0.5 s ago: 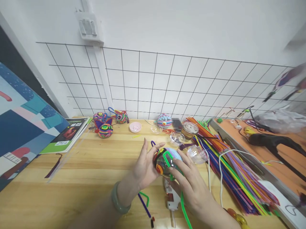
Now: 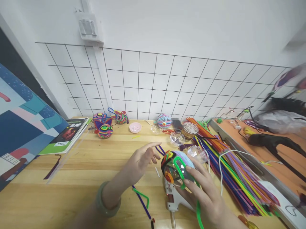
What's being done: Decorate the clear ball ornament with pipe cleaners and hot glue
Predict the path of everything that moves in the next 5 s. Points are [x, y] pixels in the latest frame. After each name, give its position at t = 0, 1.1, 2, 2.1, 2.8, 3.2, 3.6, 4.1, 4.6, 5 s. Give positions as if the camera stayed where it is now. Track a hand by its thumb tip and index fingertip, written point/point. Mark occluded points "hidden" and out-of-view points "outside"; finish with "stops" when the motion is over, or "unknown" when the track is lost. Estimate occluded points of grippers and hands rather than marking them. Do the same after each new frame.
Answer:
clear ball ornament with colorful decoration: [176, 167] [174, 169] [178, 169] [178, 169] [169, 172] [169, 172] [169, 171] [170, 170] [171, 172] [165, 168]
long green pipe cleaner: [182, 176] [177, 176] [185, 175] [185, 176] [171, 180] [171, 180] [171, 178] [169, 177] [169, 177] [177, 179]
left hand: [150, 148]/[162, 143] [164, 185]/[175, 162] [149, 141]/[144, 138] [146, 137]/[143, 137] [169, 157]/[168, 150] [171, 159]/[172, 154] [171, 159]/[172, 156] [171, 157]/[173, 163] [173, 161]/[176, 163] [168, 156]/[170, 159]
right hand: [186, 183]/[181, 183] [184, 184]/[176, 186] [186, 183]/[184, 183] [187, 184]/[184, 184] [183, 189]/[171, 189] [181, 188]/[171, 187] [181, 189]/[170, 186] [180, 187]/[169, 184] [180, 187]/[168, 184] [183, 185]/[174, 168]

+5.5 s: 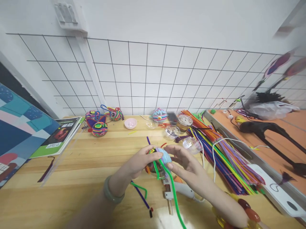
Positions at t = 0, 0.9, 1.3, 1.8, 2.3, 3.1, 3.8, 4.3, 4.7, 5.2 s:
clear ball ornament with colorful decoration: [159, 162] [154, 149] [155, 149] [156, 150] [158, 149] [154, 148] [155, 149] stops
long green pipe cleaner: [168, 172] [162, 157] [162, 158] [163, 158] [165, 157] [159, 153] [159, 153] [158, 152] stops
left hand: [164, 154]/[164, 152] [152, 146]/[147, 136] [151, 147]/[148, 137] [154, 147]/[150, 137] [157, 151]/[153, 137] [153, 144]/[150, 135] [152, 142]/[154, 140] [149, 141]/[154, 140] stops
right hand: [168, 163]/[166, 151] [168, 159]/[167, 162] [166, 156]/[167, 161] [164, 157]/[170, 161] [166, 154]/[172, 161] [168, 160]/[162, 156] [172, 161]/[162, 154] [175, 160]/[160, 151] [173, 161]/[163, 153] [174, 162]/[166, 156]

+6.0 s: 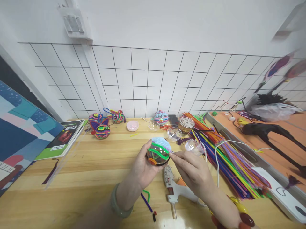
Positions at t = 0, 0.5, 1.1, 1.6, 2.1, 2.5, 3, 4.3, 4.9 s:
clear ball ornament with colorful decoration: [159, 151] [163, 152] [167, 153] [171, 150] [179, 146] [177, 146] [171, 149] [167, 152] [167, 154]
long green pipe cleaner: [160, 149] [165, 151] [170, 152] [176, 148] [178, 139] [175, 139] [169, 142] [165, 144] [163, 147]
left hand: [152, 141]/[158, 141] [144, 141]/[164, 140] [151, 146]/[164, 140] [157, 151]/[162, 141] [178, 161]/[179, 157] [159, 149]/[158, 153] [163, 152]/[164, 152] [164, 150]/[162, 141] [158, 143]/[164, 144]
right hand: [177, 161]/[169, 155] [178, 162]/[175, 154] [175, 167]/[180, 152] [171, 161]/[182, 148] [181, 147]/[185, 140] [178, 145]/[183, 141] [170, 151]/[176, 142] [168, 155]/[173, 145] [167, 153]/[171, 146]

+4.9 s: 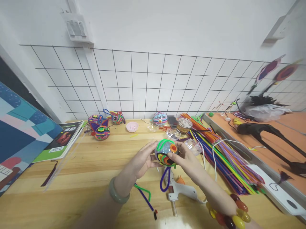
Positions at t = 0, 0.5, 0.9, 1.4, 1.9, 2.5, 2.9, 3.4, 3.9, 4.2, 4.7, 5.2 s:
clear ball ornament with colorful decoration: [167, 153] [166, 153] [168, 152] [177, 163] [175, 168] [169, 172] [167, 169] [150, 149] [138, 143] [137, 143] [150, 147] [164, 160]
long green pipe cleaner: [163, 146] [161, 146] [164, 143] [177, 159] [174, 168] [173, 172] [168, 169] [148, 146] [135, 141] [133, 140] [149, 141] [171, 155]
left hand: [158, 142]/[164, 144] [159, 144]/[166, 145] [162, 145]/[166, 145] [173, 174]/[171, 148] [165, 166]/[174, 150] [171, 171]/[175, 158] [171, 164]/[171, 157] [148, 140]/[149, 140] [134, 135]/[136, 136] [132, 134]/[134, 138] [147, 139]/[145, 138] [166, 158]/[165, 150]
right hand: [167, 151]/[170, 145] [166, 149]/[169, 146] [167, 151]/[170, 144] [176, 179]/[186, 153] [175, 186]/[182, 161] [176, 184]/[173, 170] [174, 183]/[171, 164] [179, 172]/[177, 151] [180, 179]/[175, 162] [180, 182]/[176, 168] [182, 183]/[176, 170] [181, 164]/[177, 157]

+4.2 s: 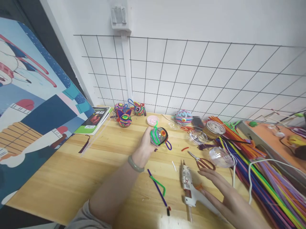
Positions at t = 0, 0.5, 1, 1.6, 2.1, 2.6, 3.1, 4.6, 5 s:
clear ball ornament with colorful decoration: [159, 136] [174, 144] [189, 162] [195, 168] [198, 167] [198, 180] [196, 184] [193, 179] [186, 164]
long green pipe cleaner: [155, 133] [174, 138] [199, 158] [212, 175] [216, 180] [209, 173] [205, 169] [205, 165] [193, 150]
left hand: [155, 126]/[156, 131] [172, 135]/[170, 133] [193, 160]/[192, 151] [198, 177]/[205, 160] [203, 183]/[210, 163] [204, 173]/[203, 166] [202, 168]/[202, 167] [201, 165]/[202, 168] [189, 149]/[190, 151]
right hand: [202, 189]/[198, 173] [204, 190]/[199, 175] [211, 172]/[204, 162] [216, 176]/[217, 175] [222, 182]/[225, 179] [213, 171]/[211, 161] [208, 167]/[204, 167] [210, 162]/[206, 164] [209, 187]/[203, 177]

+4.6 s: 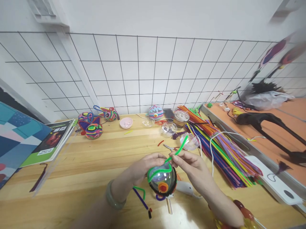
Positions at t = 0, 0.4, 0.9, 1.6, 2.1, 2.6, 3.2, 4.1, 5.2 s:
clear ball ornament with colorful decoration: [162, 177] [153, 165] [145, 155] [149, 156] [151, 156] [151, 157] [151, 157] [150, 156] [141, 147]
long green pipe cleaner: [170, 160] [159, 148] [149, 140] [155, 142] [157, 144] [158, 144] [158, 143] [157, 143] [146, 134]
white hot glue gun: [181, 188] [181, 188] [167, 183] [194, 164] [188, 161] [188, 161] [189, 161] [189, 159] [180, 177]
left hand: [166, 161]/[169, 162] [153, 149]/[156, 150] [143, 140]/[148, 140] [147, 140]/[151, 143] [149, 141]/[152, 145] [150, 142]/[152, 145] [150, 141]/[152, 146] [149, 140]/[152, 144] [138, 134]/[141, 136]
right hand: [172, 157]/[170, 158] [180, 177]/[175, 168] [181, 189]/[167, 175] [191, 175]/[185, 174] [185, 172]/[180, 171] [186, 172]/[181, 168] [186, 171]/[184, 173] [186, 170]/[188, 178] [186, 183]/[178, 175]

